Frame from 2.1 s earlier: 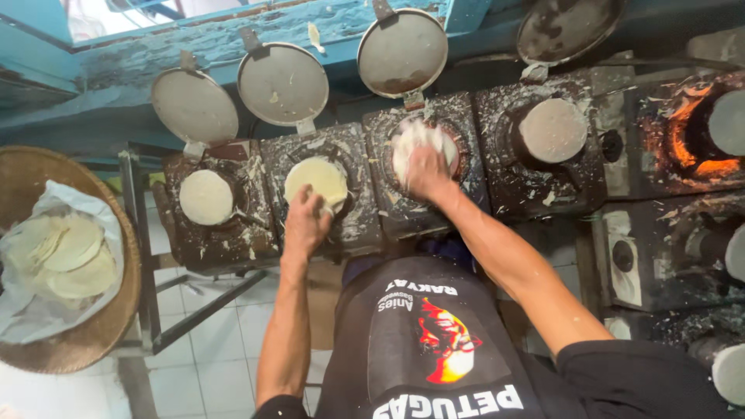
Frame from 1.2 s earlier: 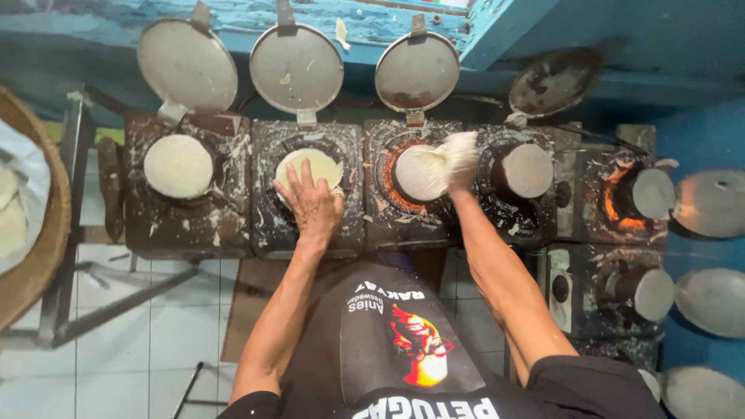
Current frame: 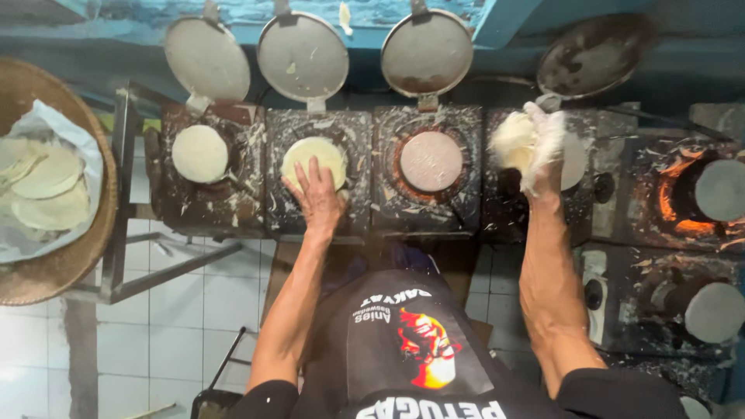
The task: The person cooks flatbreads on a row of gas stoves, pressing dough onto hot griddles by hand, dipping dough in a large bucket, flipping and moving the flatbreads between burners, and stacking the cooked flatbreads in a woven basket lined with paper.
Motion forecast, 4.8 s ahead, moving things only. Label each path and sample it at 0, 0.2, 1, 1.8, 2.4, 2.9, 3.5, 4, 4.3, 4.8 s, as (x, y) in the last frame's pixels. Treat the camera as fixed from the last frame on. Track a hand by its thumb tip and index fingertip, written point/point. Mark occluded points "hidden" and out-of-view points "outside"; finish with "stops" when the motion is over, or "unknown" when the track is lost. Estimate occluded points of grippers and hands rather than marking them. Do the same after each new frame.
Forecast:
sticky white dough lump: (523, 142) (483, 179) (326, 167) (311, 172) (339, 159) (373, 135) (333, 168) (228, 211) (209, 214) (234, 185)
thin pale round flatbread stack: (314, 164) (312, 154) (204, 150) (207, 150) (205, 154) (205, 154) (188, 137) outside (14, 191) (1, 177)
left hand: (339, 194)/(327, 169) (317, 169)/(303, 156) (227, 184)/(215, 164) (227, 176)/(219, 162) (227, 191)/(217, 167) (230, 195)/(217, 168) (188, 150)/(182, 143) outside (9, 213)/(26, 201) (24, 198)/outside
right hand: (552, 113)/(514, 113) (506, 142)/(477, 146) (316, 180)/(308, 152) (296, 181)/(294, 152) (320, 164)/(324, 138) (367, 116)/(367, 99) (329, 150)/(327, 132) (236, 185)/(216, 193) (207, 185)/(196, 188) (220, 171)/(221, 166)

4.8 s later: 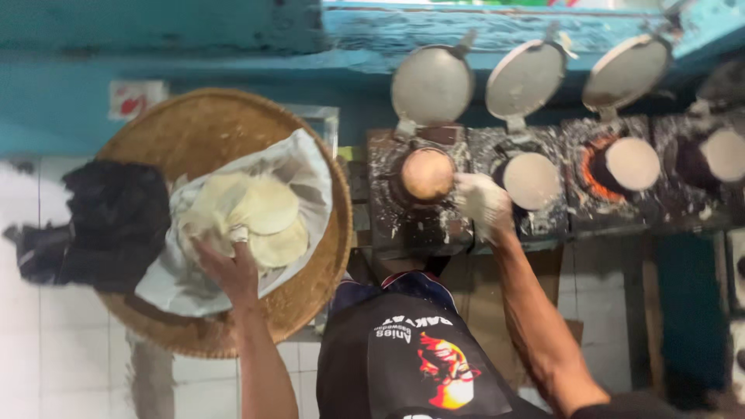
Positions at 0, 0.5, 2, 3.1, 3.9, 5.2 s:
sticky white dough lump: (480, 199) (429, 177) (470, 165) (526, 299) outside outside
left hand: (242, 234)/(193, 232) (340, 258)/(336, 233) (386, 286)/(391, 266) (438, 340)/(447, 327) outside outside
right hand: (467, 187)/(455, 184) (419, 182)/(422, 165) (461, 155)/(468, 135) (545, 281)/(515, 270) outside outside

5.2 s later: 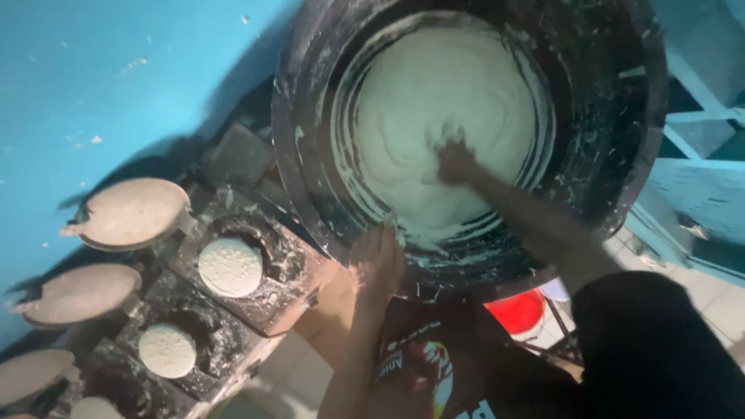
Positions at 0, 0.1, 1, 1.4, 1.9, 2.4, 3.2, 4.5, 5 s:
sticky white dough lump: (445, 144) (440, 154) (597, 89) (508, 158) (473, 199) (520, 259) (465, 253) (244, 244) (244, 224)
thin pale round flatbread stack: (231, 268) (231, 268) (231, 268) (231, 268) (231, 268) (231, 268) (263, 254) (156, 347) (159, 341)
left hand: (394, 241)/(390, 216) (395, 240)/(391, 216) (403, 224)/(401, 204) (291, 243)/(276, 233) (204, 244)/(191, 240) (182, 230)/(185, 228) (279, 255)/(271, 237) (203, 330)/(174, 331) (201, 325)/(183, 325)
right hand: (432, 162)/(436, 147) (421, 167)/(426, 153) (626, 115)/(615, 100) (495, 134)/(489, 126) (472, 162)/(464, 152) (516, 230)/(510, 215) (484, 240)/(476, 222) (245, 262)/(242, 247) (251, 242)/(251, 227)

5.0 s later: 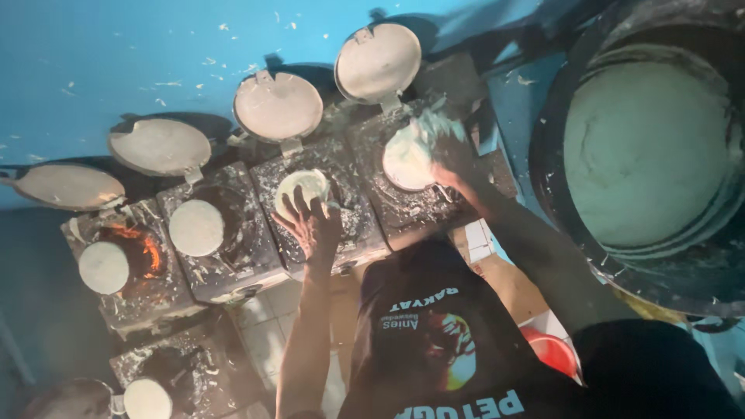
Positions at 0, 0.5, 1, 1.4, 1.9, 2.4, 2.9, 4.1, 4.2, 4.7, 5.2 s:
sticky white dough lump: (424, 142) (419, 146) (410, 152) (431, 122) (471, 173) (389, 211) (311, 184) (320, 192) (316, 189) (304, 200) (324, 181)
thin pale round flatbread stack: (303, 196) (303, 197) (304, 195) (300, 191) (302, 195) (256, 201) (179, 221) (198, 222) (196, 225) (195, 220) (193, 219)
left hand: (333, 206)/(316, 198) (339, 199)/(309, 187) (338, 195)/(308, 192) (325, 191)/(300, 186) (317, 199)/(312, 190) (244, 212)/(241, 197) (195, 234)/(189, 217) (228, 237)/(213, 225) (233, 242)/(211, 228) (220, 219)/(203, 220) (216, 212)/(193, 214)
right hand: (421, 160)/(424, 149) (408, 148)/(402, 140) (403, 156)/(396, 145) (428, 102)/(420, 98) (472, 146)/(448, 149) (393, 185)/(370, 183) (289, 208)/(299, 190) (301, 209)/(311, 194) (302, 208)/(312, 192) (295, 219)/(298, 202) (319, 161)/(316, 173)

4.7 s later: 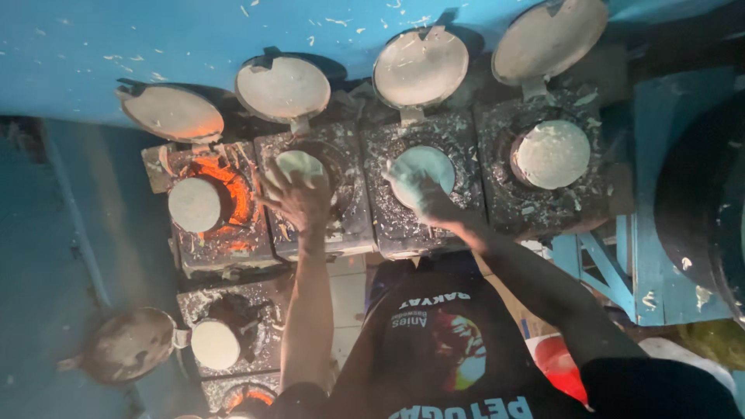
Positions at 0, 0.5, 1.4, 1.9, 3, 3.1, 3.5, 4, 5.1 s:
sticky white dough lump: (417, 176) (454, 161) (512, 180) (419, 193) (307, 159) (300, 162) (325, 153) (355, 121) (300, 206)
thin pale round flatbread stack: (297, 173) (298, 171) (296, 179) (166, 277) (205, 345) (210, 343) (202, 344) (179, 345) (179, 345)
thin pale round flatbread: (194, 205) (194, 205) (194, 205) (194, 205) (194, 205) (194, 205) (194, 205) (194, 205) (174, 194)
left hand: (319, 177)/(298, 174) (316, 169)/(289, 166) (325, 202)/(307, 186) (170, 291)/(171, 277) (256, 352)/(228, 341) (257, 352)/(228, 341) (236, 343)/(213, 333) (219, 250)/(197, 234) (174, 205)/(169, 188)
right hand: (404, 194)/(408, 176) (460, 139)/(443, 150) (520, 152)/(484, 146) (420, 168)/(392, 172) (287, 163)/(298, 142) (279, 181)/(288, 160) (298, 161)/(312, 144) (331, 126)/(349, 113) (290, 185)/(276, 182)

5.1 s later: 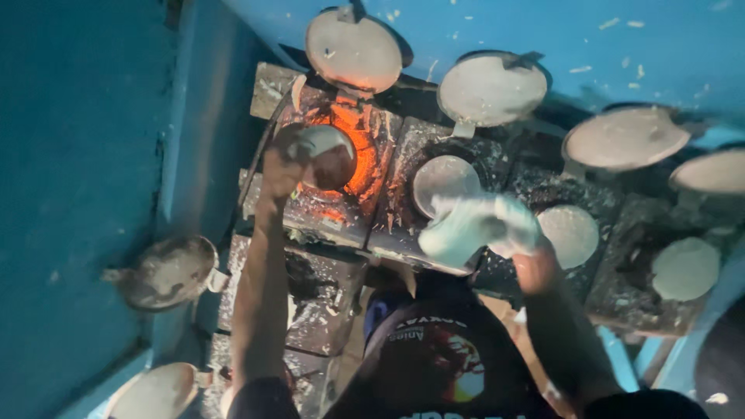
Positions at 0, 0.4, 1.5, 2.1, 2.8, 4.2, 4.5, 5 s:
sticky white dough lump: (477, 228) (420, 169) (321, 133) (315, 150) (355, 107) (274, 287) (274, 294) (267, 297)
thin pale round flatbread stack: (290, 311) (290, 311) (263, 299) (262, 305) (259, 305) (240, 407) (242, 405) (238, 411)
thin pale round flatbread: (319, 143) (210, 246) hidden hidden hidden hidden hidden hidden
left hand: (304, 152)/(305, 129) (216, 266)/(212, 251) (302, 306)/(285, 298) (305, 325)/(282, 308) (303, 315)/(277, 304) (289, 395)/(265, 391) (289, 392)/(268, 391) (284, 373)/(250, 386)
right hand: (487, 206)/(451, 189) (405, 158)/(391, 146) (311, 146)/(314, 132) (298, 146)/(294, 121) (340, 120)/(334, 103) (275, 304)/(260, 292) (278, 313)/(261, 302) (267, 314)/(246, 301)

